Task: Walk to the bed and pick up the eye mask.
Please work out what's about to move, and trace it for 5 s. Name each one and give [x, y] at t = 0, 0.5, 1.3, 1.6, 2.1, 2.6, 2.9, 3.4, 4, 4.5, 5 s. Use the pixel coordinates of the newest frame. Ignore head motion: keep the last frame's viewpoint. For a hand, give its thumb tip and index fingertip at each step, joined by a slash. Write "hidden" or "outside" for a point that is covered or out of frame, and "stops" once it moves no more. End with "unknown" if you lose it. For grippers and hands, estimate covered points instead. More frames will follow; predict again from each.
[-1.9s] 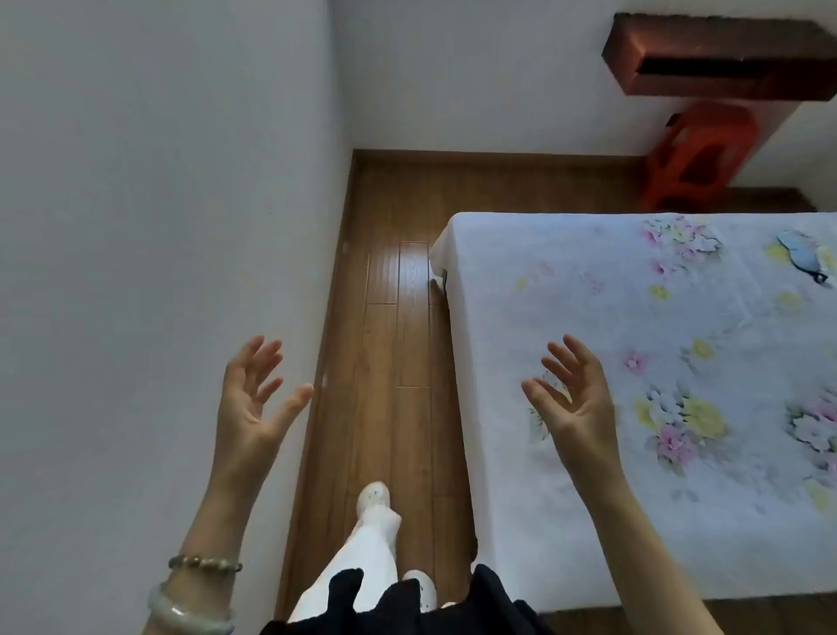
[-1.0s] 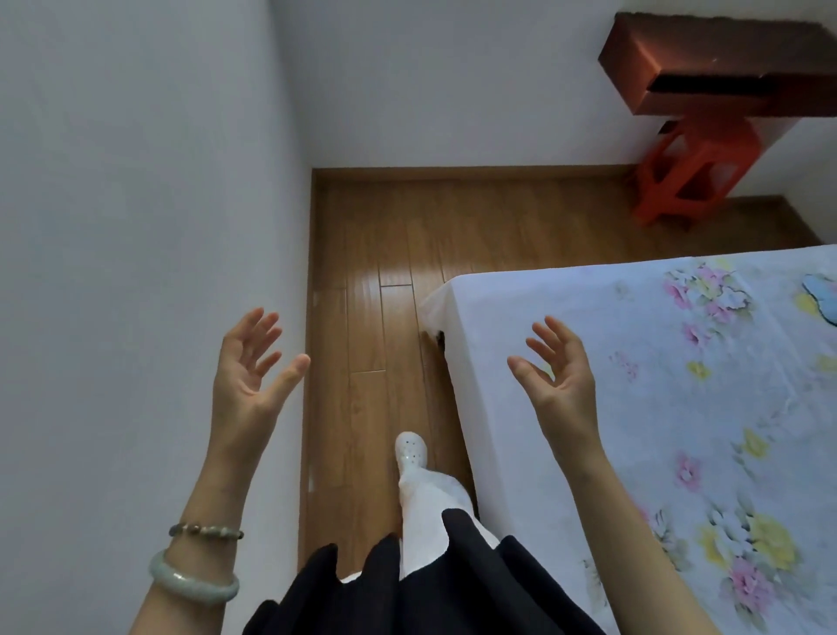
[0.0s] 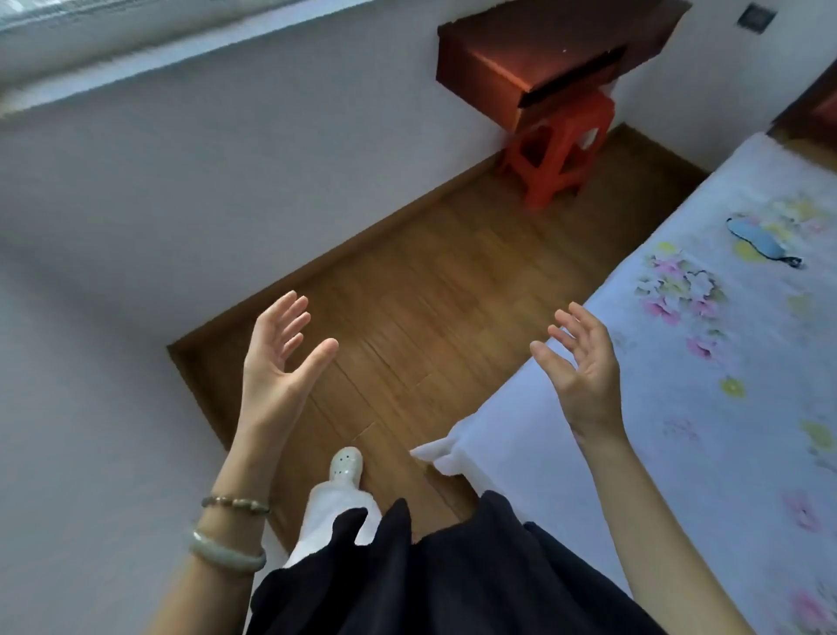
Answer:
light blue eye mask with black back and strap: [757, 238] [757, 238] [757, 238] [757, 238] [757, 238] [757, 238] [757, 238] [757, 238] [757, 238] [766, 243] [786, 208]
left hand: [339, 339]/[300, 289] [392, 173]/[390, 138] [604, 49]/[604, 29] [656, 22]/[660, 3] outside [813, 44]/[834, 31] outside [830, 130]/outside [750, 208]/[763, 217] [748, 218]/[762, 226] [766, 205]/[767, 209]
right hand: [534, 340]/[565, 301] [536, 243]/[579, 225] [701, 105]/[743, 95] [733, 80]/[773, 74] [793, 44]/[832, 42] outside outside outside [744, 216]/[760, 229] [747, 228]/[751, 230] [810, 198]/[823, 192]

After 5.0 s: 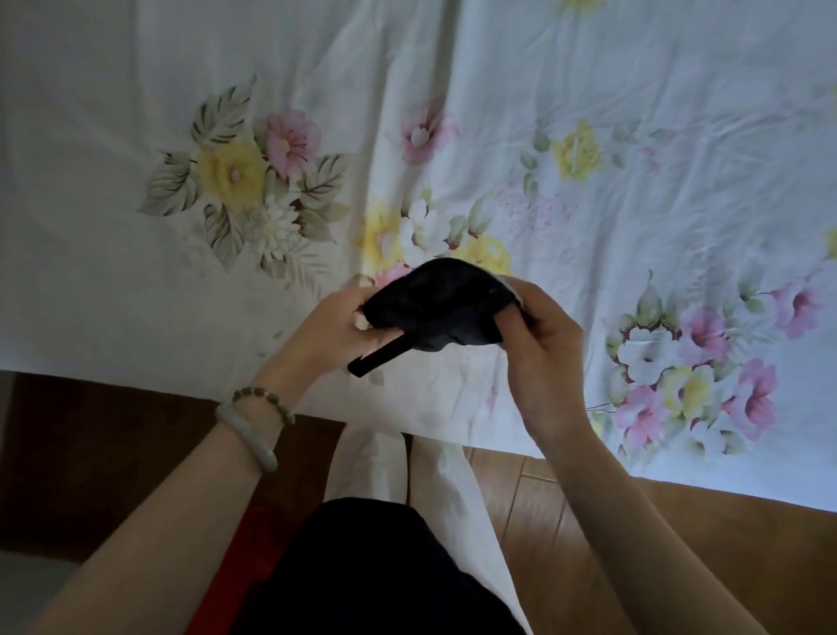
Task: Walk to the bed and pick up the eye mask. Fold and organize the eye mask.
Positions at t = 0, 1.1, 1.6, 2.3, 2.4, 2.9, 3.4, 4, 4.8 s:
light blue eye mask with black back and strap: [439, 302] [447, 312] [447, 311] [455, 312] [448, 312] [443, 310] [420, 296] [415, 307] [420, 307]
left hand: [396, 332]/[389, 316] [375, 287]/[375, 311] [378, 304]/[372, 302] [424, 333]/[420, 300] [452, 369]/[454, 327] [458, 352]/[451, 309] [408, 312]/[405, 307] [389, 311]/[384, 316] [394, 316]/[389, 325]
right hand: [497, 301]/[475, 281] [504, 336]/[508, 329] [535, 323]/[537, 318] [517, 336]/[539, 336] [506, 339]/[519, 339] [487, 333]/[488, 330] [396, 321]/[405, 316] [430, 294]/[443, 295] [449, 318]/[460, 300]

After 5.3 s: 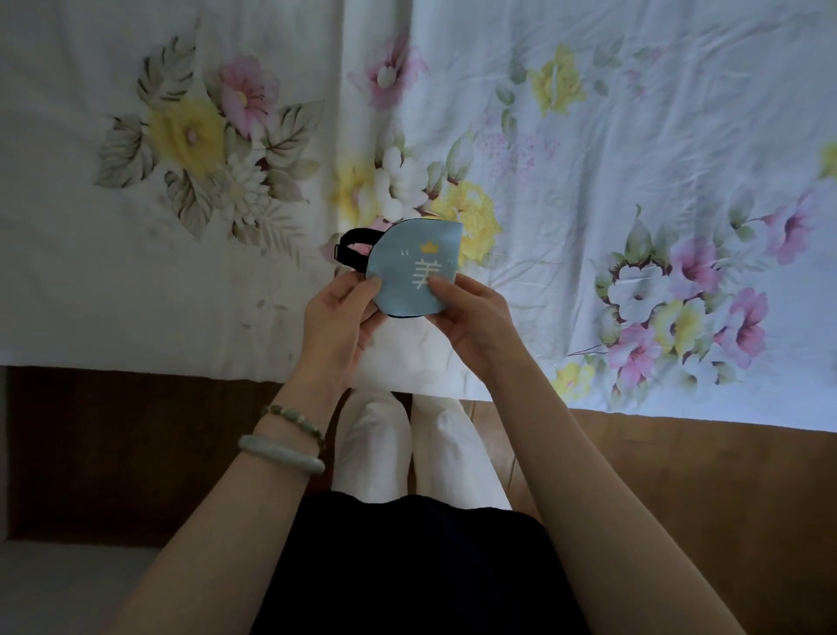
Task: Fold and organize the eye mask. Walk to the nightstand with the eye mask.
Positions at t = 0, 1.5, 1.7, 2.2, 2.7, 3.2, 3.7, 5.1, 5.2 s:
light blue eye mask with black back and strap: [413, 267] hidden hidden hidden outside outside outside hidden hidden

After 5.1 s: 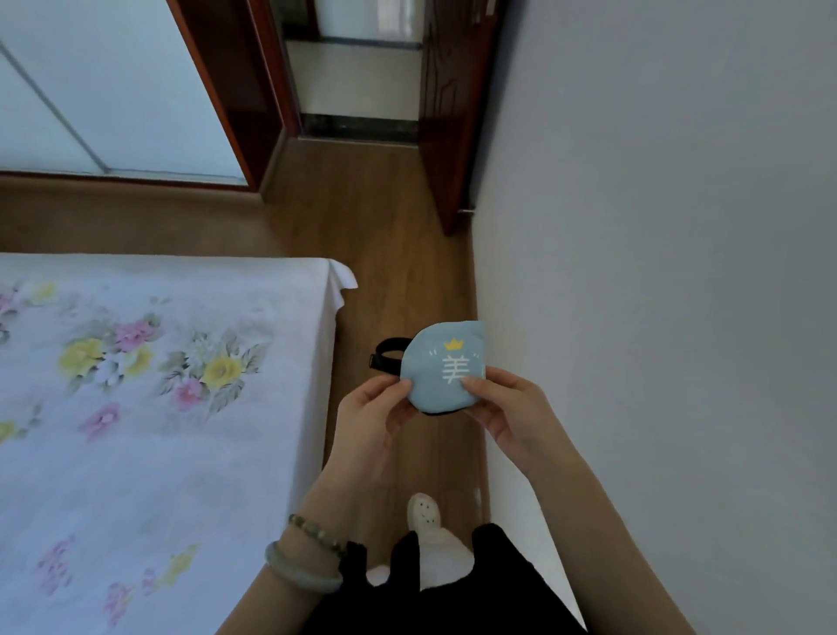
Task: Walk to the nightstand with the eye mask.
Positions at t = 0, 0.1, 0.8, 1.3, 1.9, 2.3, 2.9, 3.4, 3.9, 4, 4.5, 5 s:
light blue eye mask with black back and strap: [443, 367] [434, 318] [372, 120] [329, 62] [256, 10] [175, 17] outside outside outside outside outside outside
left hand: [410, 383]/[417, 379] [404, 335]/[412, 331] [352, 128]/[355, 125] [312, 70]/[314, 69] [251, 21]/[252, 17] [175, 29]/[176, 23] [10, 13]/[7, 1] outside outside outside outside outside
right hand: [460, 382]/[456, 370] [453, 331]/[448, 320] [384, 126]/[383, 126] [339, 68]/[338, 67] [266, 10]/[262, 11] [186, 15]/[181, 19] [27, 0]/[19, 1] outside outside outside outside outside

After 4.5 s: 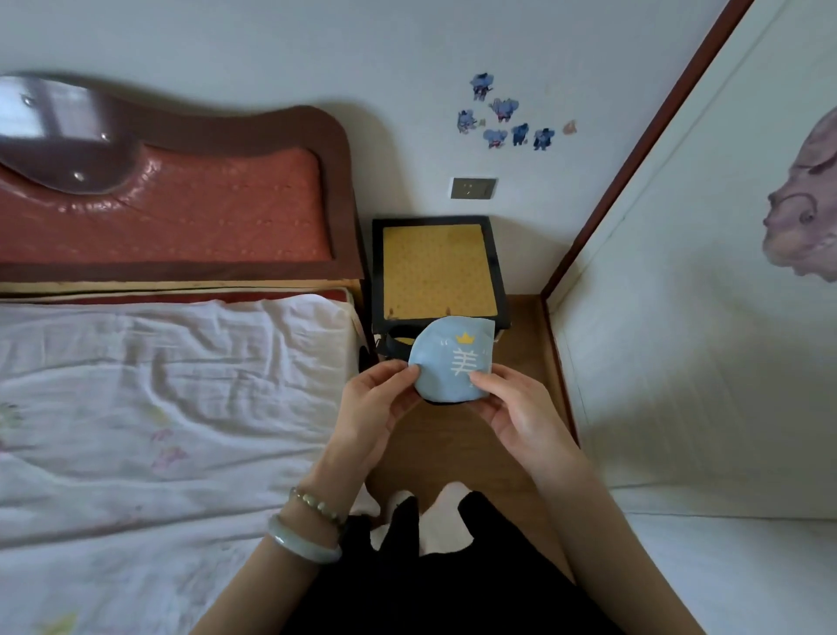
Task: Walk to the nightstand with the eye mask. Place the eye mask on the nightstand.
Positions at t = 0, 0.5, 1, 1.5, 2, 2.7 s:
light blue eye mask with black back and strap: [451, 359] [443, 255] [427, 193] [404, 224] [397, 235] [395, 234]
left hand: [418, 369]/[420, 372] [416, 267]/[421, 264] [407, 202]/[406, 203] [392, 232]/[384, 233] [386, 242]/[377, 239] [402, 250]/[393, 241]
right hand: [470, 371]/[462, 362] [457, 262]/[452, 257] [439, 193]/[439, 193] [411, 225]/[414, 222] [403, 238]/[407, 235] [403, 243]/[402, 234]

